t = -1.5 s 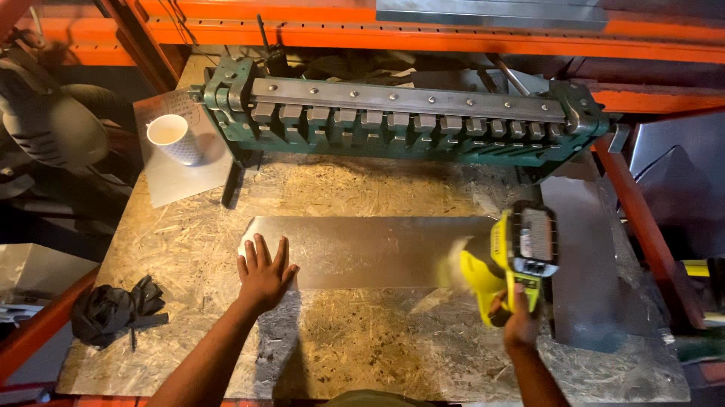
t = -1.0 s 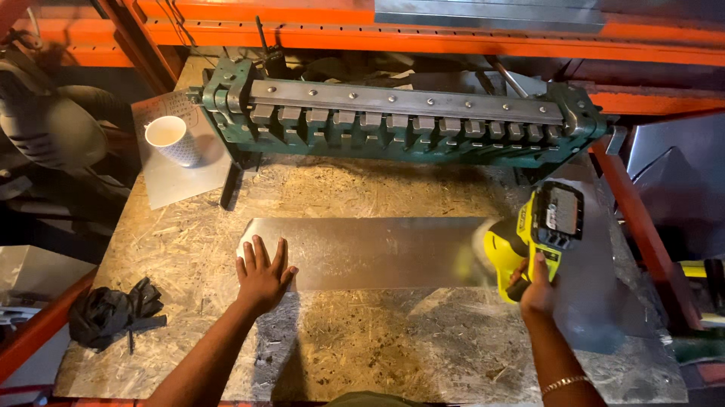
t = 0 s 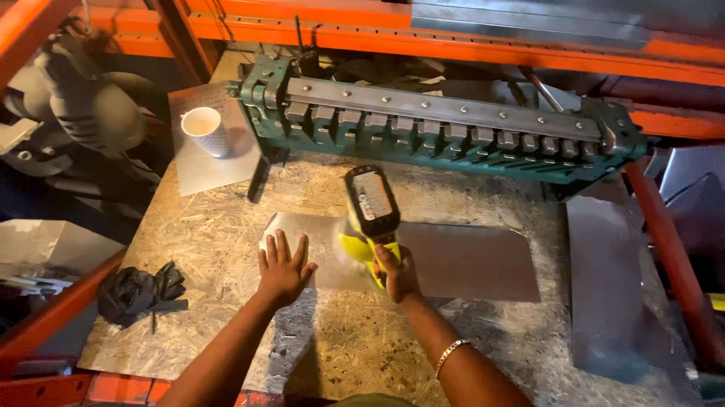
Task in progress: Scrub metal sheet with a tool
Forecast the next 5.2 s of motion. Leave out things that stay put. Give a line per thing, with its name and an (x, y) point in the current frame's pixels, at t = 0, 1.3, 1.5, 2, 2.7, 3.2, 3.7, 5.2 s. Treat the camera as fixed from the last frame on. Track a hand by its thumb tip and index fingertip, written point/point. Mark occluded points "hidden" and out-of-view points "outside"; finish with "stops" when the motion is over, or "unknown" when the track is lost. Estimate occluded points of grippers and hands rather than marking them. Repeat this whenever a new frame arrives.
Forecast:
yellow-green cordless power scrubber: (369, 226) (533, 249) (559, 256) (536, 274) (425, 247) (358, 231) (353, 230) (478, 249)
right hand: (375, 243)/(375, 264) (537, 254)/(548, 269) (567, 268)/(543, 282) (544, 296)/(530, 303) (433, 272)/(425, 285) (362, 255)/(364, 278) (355, 258)/(358, 279) (491, 271)/(490, 282)

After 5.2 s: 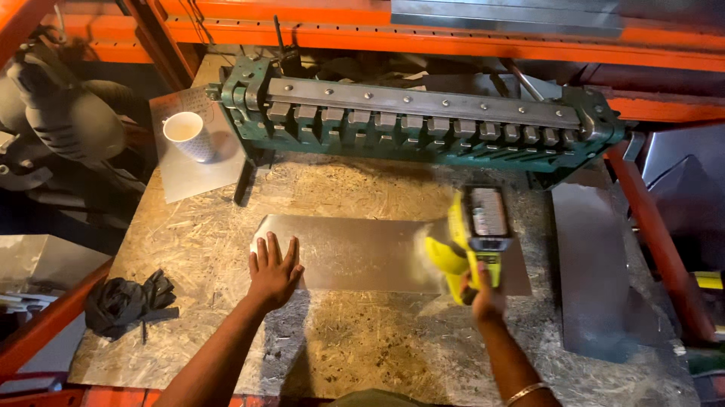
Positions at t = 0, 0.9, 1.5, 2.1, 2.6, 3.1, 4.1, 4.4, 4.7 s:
yellow-green cordless power scrubber: (467, 241) (495, 234) (397, 227) (358, 229) (320, 232) (327, 240) (526, 255) (539, 249) (514, 237)
left hand: (301, 266)/(295, 239) (304, 266)/(297, 238) (303, 269)/(296, 240) (280, 280)/(272, 242) (242, 246)/(263, 231) (264, 247)/(265, 230) (307, 268)/(282, 235) stops
right hand: (480, 262)/(480, 272) (498, 246)/(503, 253) (404, 248)/(397, 269) (361, 252)/(362, 275) (324, 263)/(331, 284) (340, 272)/(350, 274) (537, 280)/(524, 289) (551, 265)/(531, 280) (527, 251)/(513, 264)

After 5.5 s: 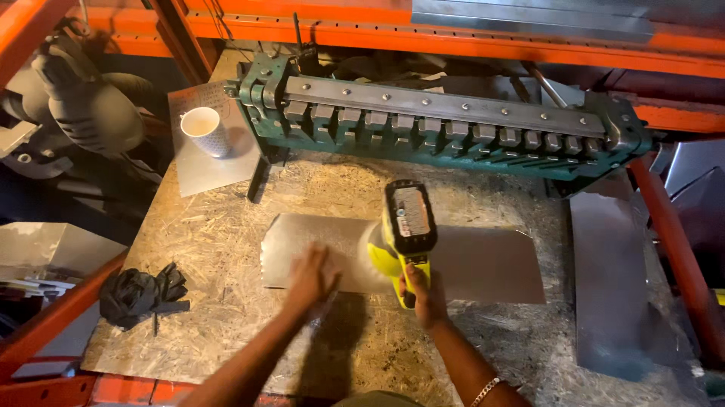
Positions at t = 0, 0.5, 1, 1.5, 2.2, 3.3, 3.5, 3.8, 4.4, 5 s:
yellow-green cordless power scrubber: (402, 237) (388, 232) (403, 232) (367, 220) (275, 215) (392, 220) (391, 223) (354, 218) (265, 226) (317, 219)
left hand: (338, 274)/(326, 249) (403, 282)/(402, 265) (403, 272)/(403, 275) (361, 261)/(363, 258) (287, 253)/(294, 265) (381, 256)/(381, 264) (374, 258)/(376, 265) (338, 253)/(345, 260) (263, 266)/(273, 280) (319, 263)/(321, 272)
right hand: (408, 262)/(400, 281) (435, 265)/(431, 262) (477, 274)/(504, 258) stops

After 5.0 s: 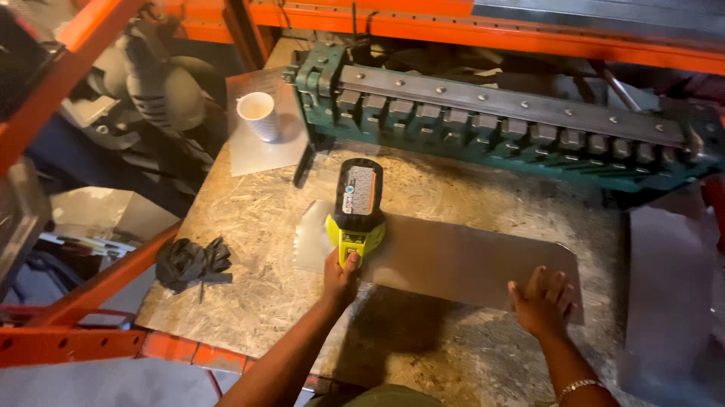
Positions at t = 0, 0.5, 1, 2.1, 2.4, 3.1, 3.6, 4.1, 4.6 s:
yellow-green cordless power scrubber: (357, 210) (419, 228) (422, 236) (296, 222) (308, 227) (376, 227) (442, 249) (428, 250) (346, 238)
left hand: (356, 254)/(356, 263) (405, 264)/(403, 270) (402, 274)/(404, 272) (294, 266)/(303, 278) (303, 272)/(313, 282) (368, 274)/(368, 282) (421, 287)/(420, 288) (404, 287)/(405, 288) (324, 277)/(334, 282)

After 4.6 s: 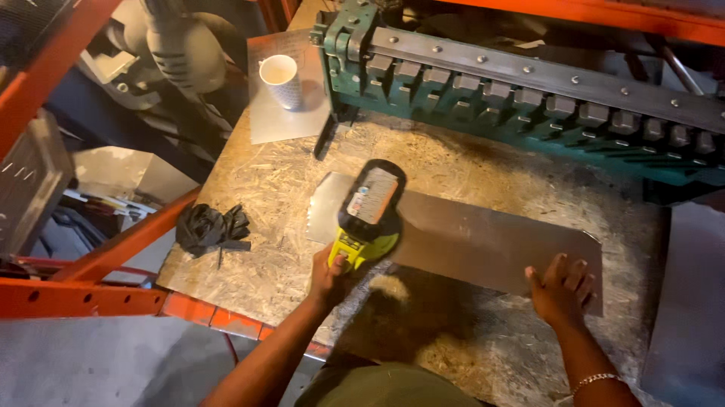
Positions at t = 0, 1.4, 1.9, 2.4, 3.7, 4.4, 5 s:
yellow-green cordless power scrubber: (367, 215) (376, 206) (455, 223) (504, 241) (492, 254) (634, 279) (549, 228)
left hand: (343, 253)/(352, 259) (362, 251)/(364, 259) (439, 264)/(437, 264) (440, 251)/(442, 242) (366, 219)/(349, 192) stops
right hand: (530, 265)/(564, 256) (530, 267)/(561, 254) (529, 264)/(560, 253) (477, 263)/(478, 265) (485, 286)/(484, 299) (628, 300)/(614, 314) (544, 245)/(549, 251)

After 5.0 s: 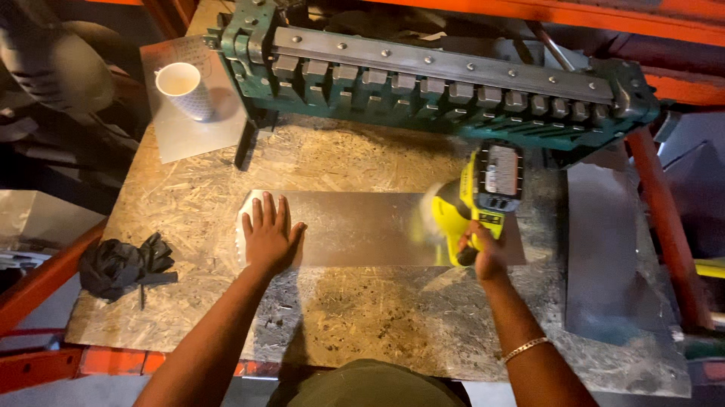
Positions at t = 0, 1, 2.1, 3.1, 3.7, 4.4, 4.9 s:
yellow-green cordless power scrubber: (473, 203) (404, 208) (549, 242) (505, 234) (505, 207) (472, 234) (473, 206)
right hand: (472, 220)/(476, 224) (411, 235)/(412, 243) (546, 265)/(534, 277) (505, 258)/(497, 269) (502, 223)/(495, 237) (478, 268)/(472, 281) (475, 223)/(470, 237)

